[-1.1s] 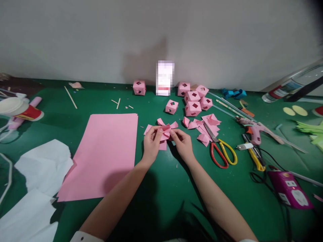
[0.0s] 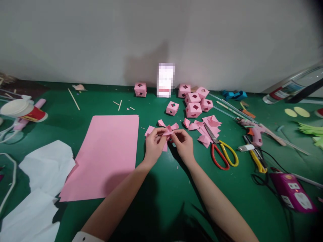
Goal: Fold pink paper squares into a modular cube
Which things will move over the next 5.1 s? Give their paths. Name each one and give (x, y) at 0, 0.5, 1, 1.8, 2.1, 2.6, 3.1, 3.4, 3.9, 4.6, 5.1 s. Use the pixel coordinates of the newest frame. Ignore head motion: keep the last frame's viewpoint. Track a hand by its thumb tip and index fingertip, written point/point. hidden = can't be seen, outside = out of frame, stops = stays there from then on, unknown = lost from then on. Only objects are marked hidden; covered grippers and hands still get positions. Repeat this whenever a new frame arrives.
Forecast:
left hand: (167, 135)/(167, 131) (166, 134)/(166, 131) (166, 133)/(164, 129) (165, 132)/(161, 127) (166, 133)/(165, 128) (170, 136)/(169, 129) (167, 135)/(165, 130) (167, 135)/(166, 128) (170, 135)/(171, 133) (169, 134)/(169, 134) (169, 136)/(169, 138)

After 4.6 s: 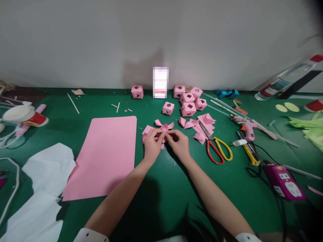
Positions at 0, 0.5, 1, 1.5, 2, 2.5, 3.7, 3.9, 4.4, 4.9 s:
left hand: (165, 132)/(166, 133) (165, 134)/(165, 136) (165, 135)/(165, 137) (162, 133)/(162, 137) (161, 131)/(162, 132) (165, 133)/(167, 134) (155, 144)/(157, 129) (156, 145)/(155, 126) (157, 144)/(153, 126) (159, 145)/(153, 127)
right hand: (166, 134)/(165, 134) (168, 133)/(166, 133) (171, 132)/(170, 132) (173, 130)/(172, 131) unknown

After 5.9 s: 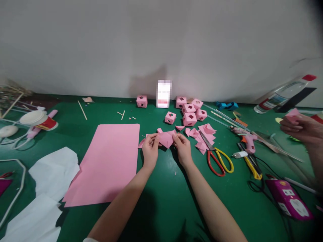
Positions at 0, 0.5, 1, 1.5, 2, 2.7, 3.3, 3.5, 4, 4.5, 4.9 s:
left hand: (159, 135)/(158, 135) (166, 139)/(163, 137) (166, 140)/(165, 139) (162, 137)/(161, 137) (162, 137)/(162, 137) (159, 135)/(160, 141) (161, 135)/(161, 141) (160, 136)/(160, 141) (162, 137)/(162, 143) (165, 139)/(161, 132) (164, 140)/(161, 141)
right hand: (174, 135)/(172, 138) (173, 135)/(172, 136) (171, 136)/(175, 132) (174, 136)/(176, 131) (171, 137)/(172, 132) (175, 135)/(173, 133) (175, 134)/(174, 134) (176, 136)/(175, 134) (165, 138)/(165, 132) (167, 138)/(167, 136) (164, 141)/(165, 140)

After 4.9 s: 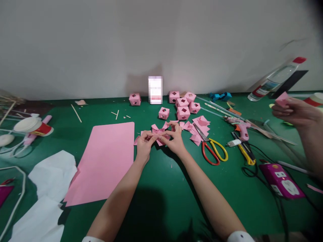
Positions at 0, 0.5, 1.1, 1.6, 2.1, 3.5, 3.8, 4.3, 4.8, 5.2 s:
left hand: (158, 135)/(155, 137) (155, 133)/(152, 128) (155, 132)/(154, 133) (157, 134)/(156, 132) (157, 133)/(157, 134) (161, 136)/(160, 136) (160, 135)/(159, 135) (157, 133)/(155, 134) (158, 134)/(156, 135) (159, 135)/(157, 137)
right hand: (158, 136)/(159, 135) (163, 132)/(164, 123) (175, 124)/(167, 132) (160, 134)/(161, 133) (160, 134)/(159, 131) (161, 133)/(160, 132) (162, 132)/(164, 126) (165, 132)/(167, 124) (164, 134)/(165, 125) (164, 135)/(164, 126)

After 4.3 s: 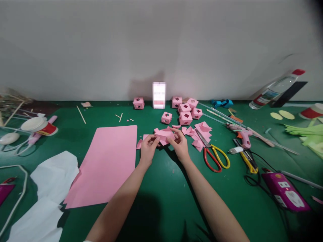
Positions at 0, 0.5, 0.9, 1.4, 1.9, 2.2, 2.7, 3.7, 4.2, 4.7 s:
right hand: (168, 137)/(170, 129) (166, 139)/(168, 130) (166, 140)/(166, 131) (166, 140)/(167, 132) (166, 140)/(167, 132) (167, 138)/(168, 131) (167, 139)/(166, 132) (167, 139)/(168, 131) (169, 134)/(168, 133) (171, 132)/(170, 136)

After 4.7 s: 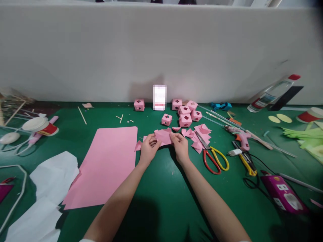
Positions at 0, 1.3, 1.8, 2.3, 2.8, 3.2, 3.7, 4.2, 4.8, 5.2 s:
right hand: (171, 133)/(170, 137) (169, 134)/(168, 140) (166, 136)/(166, 138) (167, 136)/(167, 136) (164, 138)/(162, 137) (169, 135)/(168, 136) (166, 137)/(164, 136) (164, 139)/(161, 138) stops

